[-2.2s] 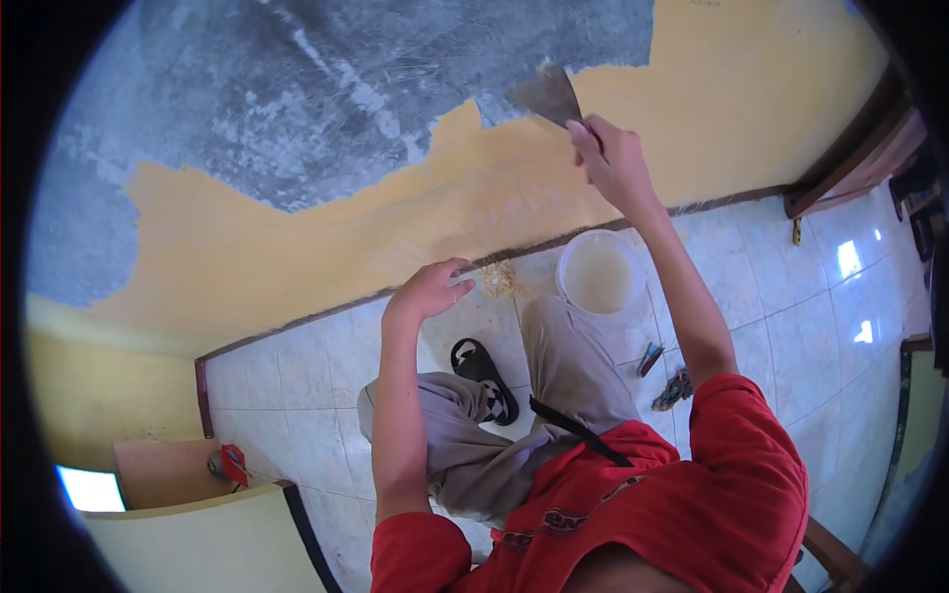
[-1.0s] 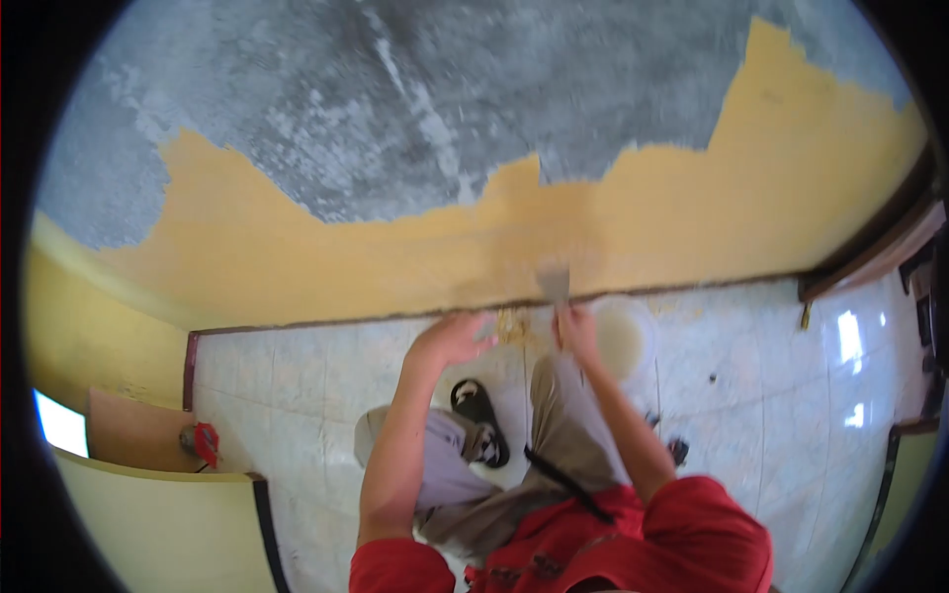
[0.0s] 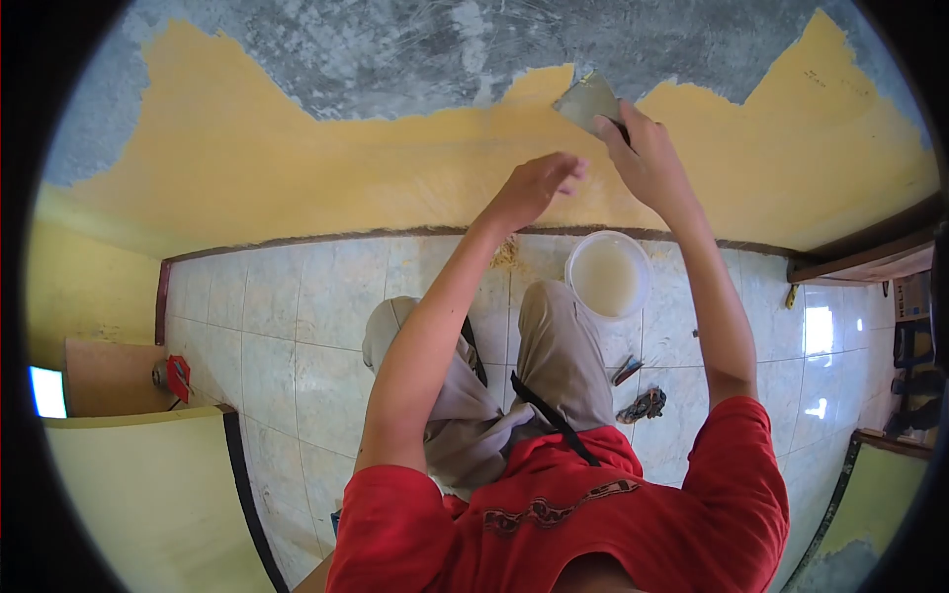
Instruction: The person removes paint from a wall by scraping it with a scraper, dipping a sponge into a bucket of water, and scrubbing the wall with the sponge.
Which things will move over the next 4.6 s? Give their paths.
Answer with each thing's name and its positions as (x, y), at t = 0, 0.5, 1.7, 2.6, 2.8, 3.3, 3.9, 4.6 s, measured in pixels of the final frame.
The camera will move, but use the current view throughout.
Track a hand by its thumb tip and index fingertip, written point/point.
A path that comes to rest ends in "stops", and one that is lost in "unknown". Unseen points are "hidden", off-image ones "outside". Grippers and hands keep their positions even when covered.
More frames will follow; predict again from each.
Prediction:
wide scraper with light wooden handle: (602, 119) (504, 144) (520, 294) (537, 110) (531, 109) (534, 115) (534, 130) (508, 140)
left hand: (569, 157)/(577, 169) (481, 111)/(510, 142) (476, 234)/(465, 225) (488, 231)/(480, 217) (492, 228)/(485, 213) (504, 226)/(496, 211) (504, 225)/(495, 212) (494, 142)/(505, 156)
right hand: (602, 123)/(617, 131) (505, 125)/(495, 144) (513, 281)/(510, 285) (536, 117)/(535, 144) (529, 115)/(532, 140) (532, 122)/(532, 148) (530, 139)/(532, 162) (504, 149)/(499, 162)

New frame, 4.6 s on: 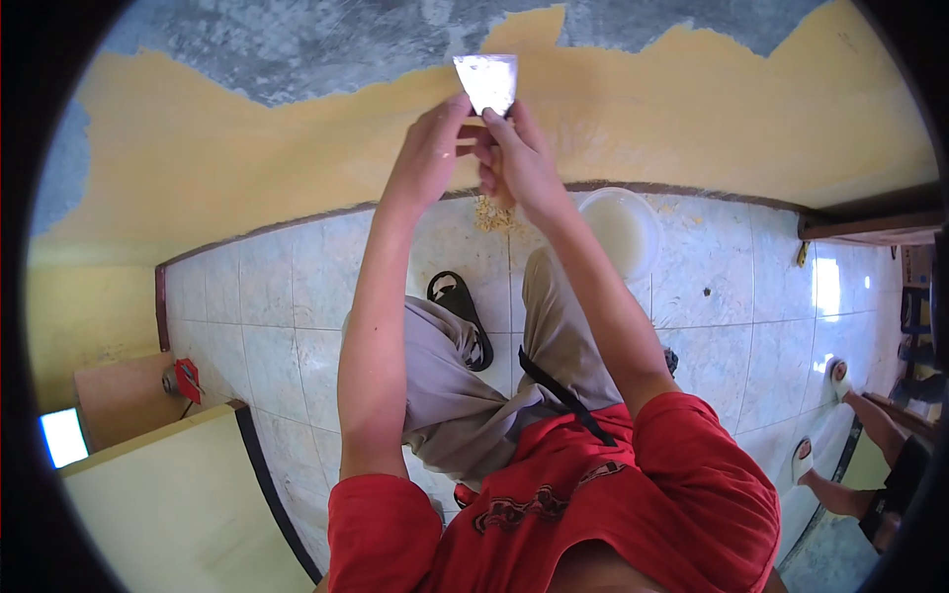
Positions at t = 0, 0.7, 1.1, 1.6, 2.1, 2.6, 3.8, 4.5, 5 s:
wide scraper with light wooden handle: (491, 101) (447, 54) (454, 53) (550, 70) (555, 43) (543, 36) (535, 26) (530, 29) (541, 25)
left hand: (474, 106)/(489, 119) (430, 56)/(415, 70) (439, 58)/(424, 69) (530, 80)/(557, 76) (537, 54)/(569, 52) (536, 50)/(562, 45) (531, 46)/(566, 23) (524, 48)/(558, 36) (533, 44)/(562, 27)
right hand: (487, 111)/(482, 127) (448, 66)/(389, 61) (459, 62)/(399, 59) (563, 87)/(574, 88) (571, 54)/(592, 65) (560, 59)/(589, 68) (546, 44)/(577, 49) (541, 41)/(574, 47) (567, 54)/(585, 46)

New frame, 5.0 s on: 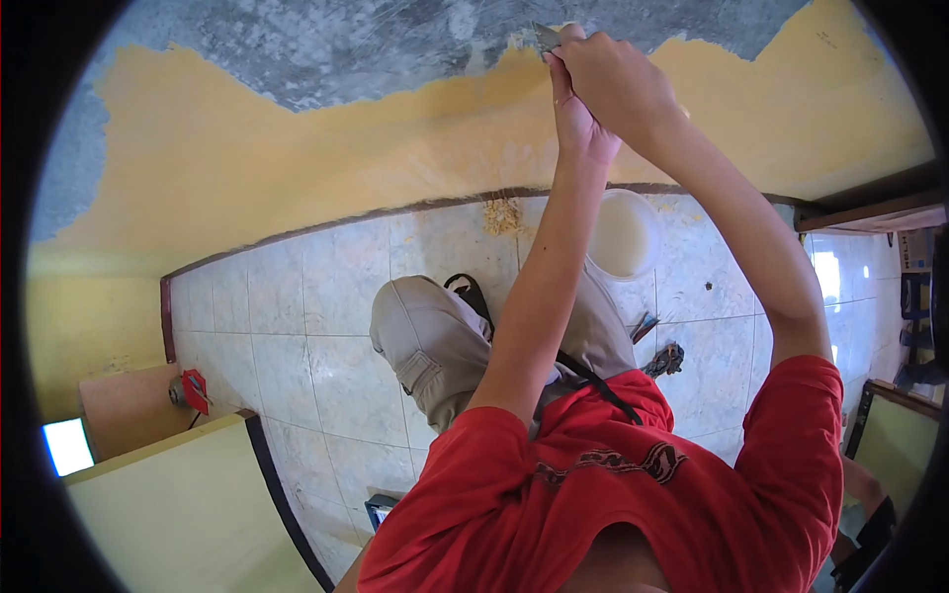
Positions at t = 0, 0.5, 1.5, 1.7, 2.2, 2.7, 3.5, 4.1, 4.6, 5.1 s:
wide scraper with light wooden handle: (553, 40) (554, 44) (531, 46) (528, 49) (520, 40) (516, 48) (516, 79) (580, 209) (549, 145) (561, 63)
left hand: (545, 57)/(571, 41) (541, 62)/(562, 55) (528, 59)/(545, 47) (531, 64)/(549, 45) (518, 57)/(541, 41) (507, 67)/(527, 54) (350, 203)/(350, 189) (471, 244)/(479, 243) (496, 237)/(501, 239) (543, 192)/(553, 191)
right hand: (577, 66)/(592, 59) (563, 60)/(587, 61) (547, 61)/(566, 63) (549, 55)/(562, 53) (524, 63)/(548, 54) (509, 63)/(545, 65) (512, 96)/(515, 94) (579, 211)/(578, 210) (549, 146)/(561, 154) (585, 73)/(588, 69)

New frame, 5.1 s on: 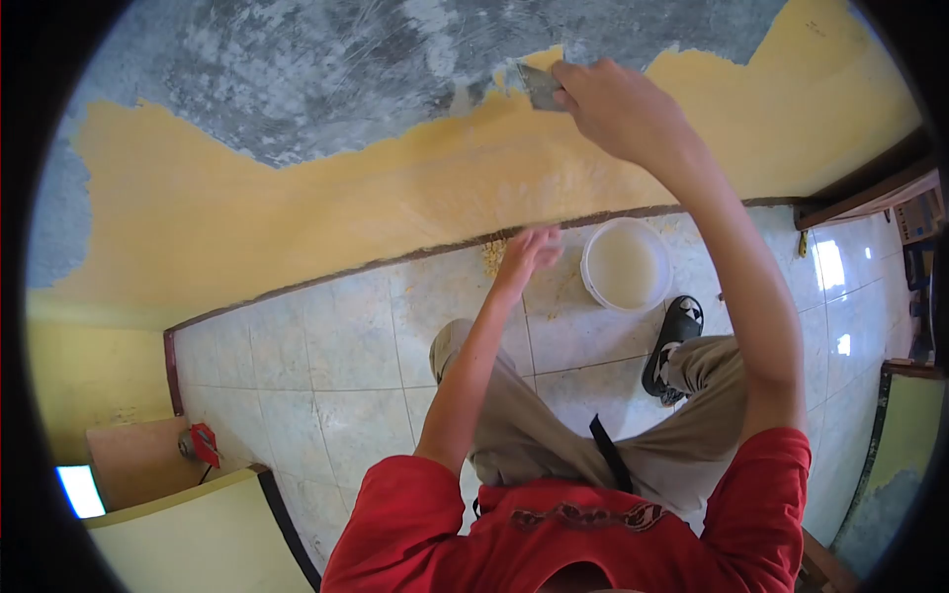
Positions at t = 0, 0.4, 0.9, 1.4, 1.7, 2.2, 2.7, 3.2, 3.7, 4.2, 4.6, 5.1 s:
wide scraper with light wooden handle: (550, 92) (528, 81) (538, 72) (524, 74) (519, 71) (513, 78) (504, 69) (525, 78) (514, 75) (508, 76) (505, 78) (480, 86)
left hand: (543, 232)/(553, 229) (535, 103)/(564, 85) (525, 90)/(565, 62) (542, 90)/(574, 74) (528, 92)/(556, 73) (530, 88)/(552, 68) (515, 94)/(542, 71) (511, 96)/(547, 74) (520, 89)/(553, 67) (509, 92)/(547, 65) (500, 101)/(527, 79) (500, 111)/(522, 90)
right hand: (577, 100)/(579, 95) (556, 103)/(570, 87) (569, 89)/(580, 88) (560, 88)/(571, 87) (552, 86)/(560, 88) (519, 85)/(544, 82) (523, 95)/(542, 86) (533, 88)/(557, 91) (536, 95)/(562, 87) (525, 92)/(556, 89) (512, 93)/(550, 94) (486, 101)/(526, 103)

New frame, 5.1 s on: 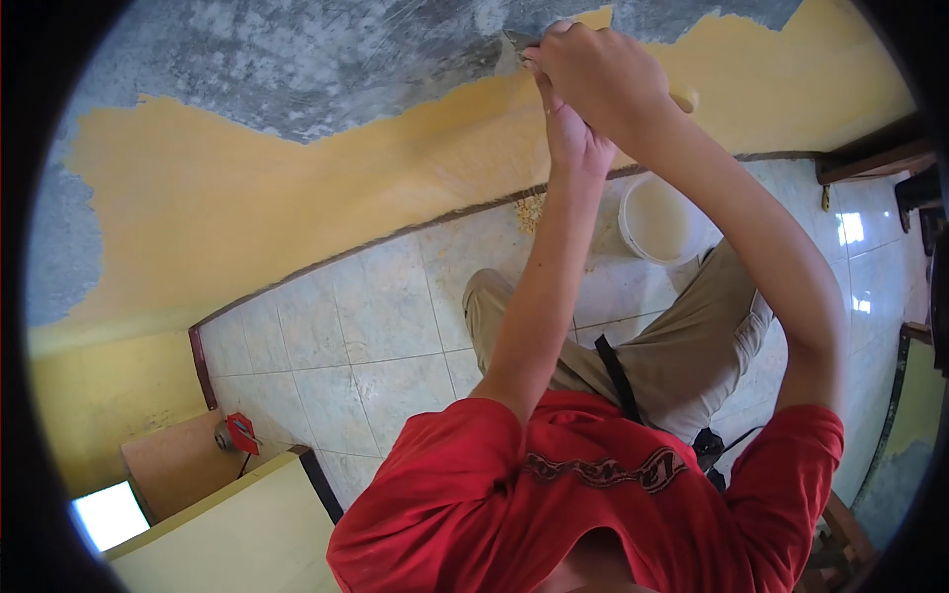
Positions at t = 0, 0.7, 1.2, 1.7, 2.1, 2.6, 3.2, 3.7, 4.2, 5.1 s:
wide scraper with light wooden handle: (526, 44) (571, 118) (529, 44) (460, 101) (558, 208) (603, 32) (586, 40) (593, 40) (585, 39) (566, 38)
left hand: (547, 70)/(568, 49) (497, 266)/(506, 262) (500, 267)/(508, 263) (497, 268)/(505, 263) (505, 256)/(512, 256) (569, 58)/(601, 35) (579, 51)/(608, 37) (581, 58)/(611, 46) (583, 53)/(610, 39) (555, 58)/(582, 42)
right hand: (538, 60)/(576, 62) (565, 128)/(564, 147) (530, 54)/(540, 98) (459, 102)/(476, 129) (546, 189)/(550, 197) (621, 45)/(644, 51) (601, 54)/(632, 56) (612, 56)/(640, 46) (605, 52)/(636, 49) (591, 58)/(611, 50)

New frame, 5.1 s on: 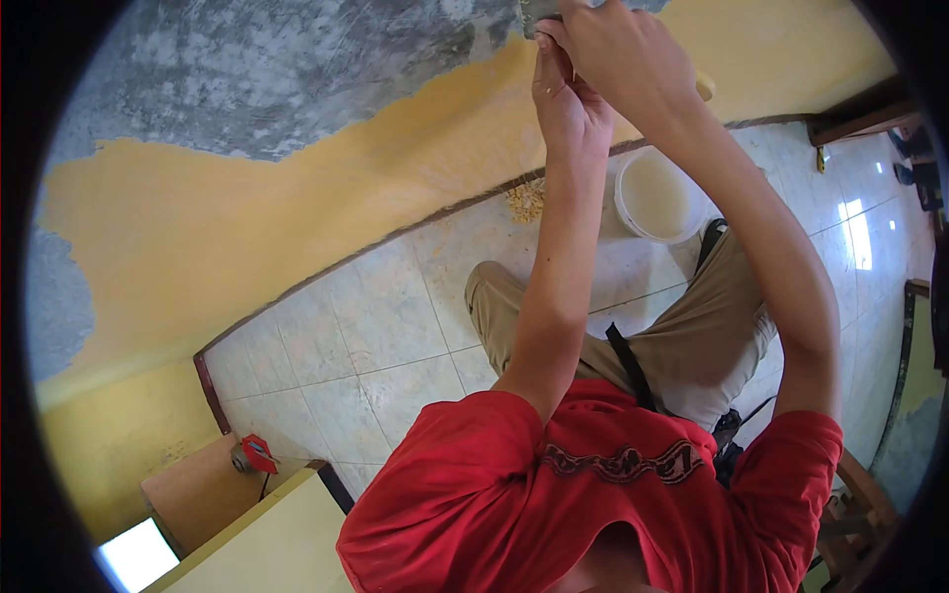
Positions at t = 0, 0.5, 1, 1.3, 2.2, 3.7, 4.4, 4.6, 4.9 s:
wide scraper with light wooden handle: (543, 15) (525, 26) (512, 32) (577, 78) (486, 22) (517, 262) stops
small scraper with dark red handle: (768, 184) (768, 184) (768, 184) (768, 184) (768, 184) (766, 176) (736, 160) (698, 173) (674, 201)
left hand: (534, 37)/(561, 18) (537, 42)/(565, 17) (534, 51)/(561, 23) (540, 100)/(563, 85) (486, 267)/(495, 262) (522, 261)/(498, 241) (530, 266)/(508, 244) stops
right hand: (573, 33)/(594, 22) (568, 34)/(579, 22) (543, 31)/(576, 34) (570, 74)/(595, 82) (478, 44)/(495, 70) (760, 186)/(770, 188) (739, 180)/(734, 169) (706, 186)/(708, 181) (680, 206)/(672, 206)

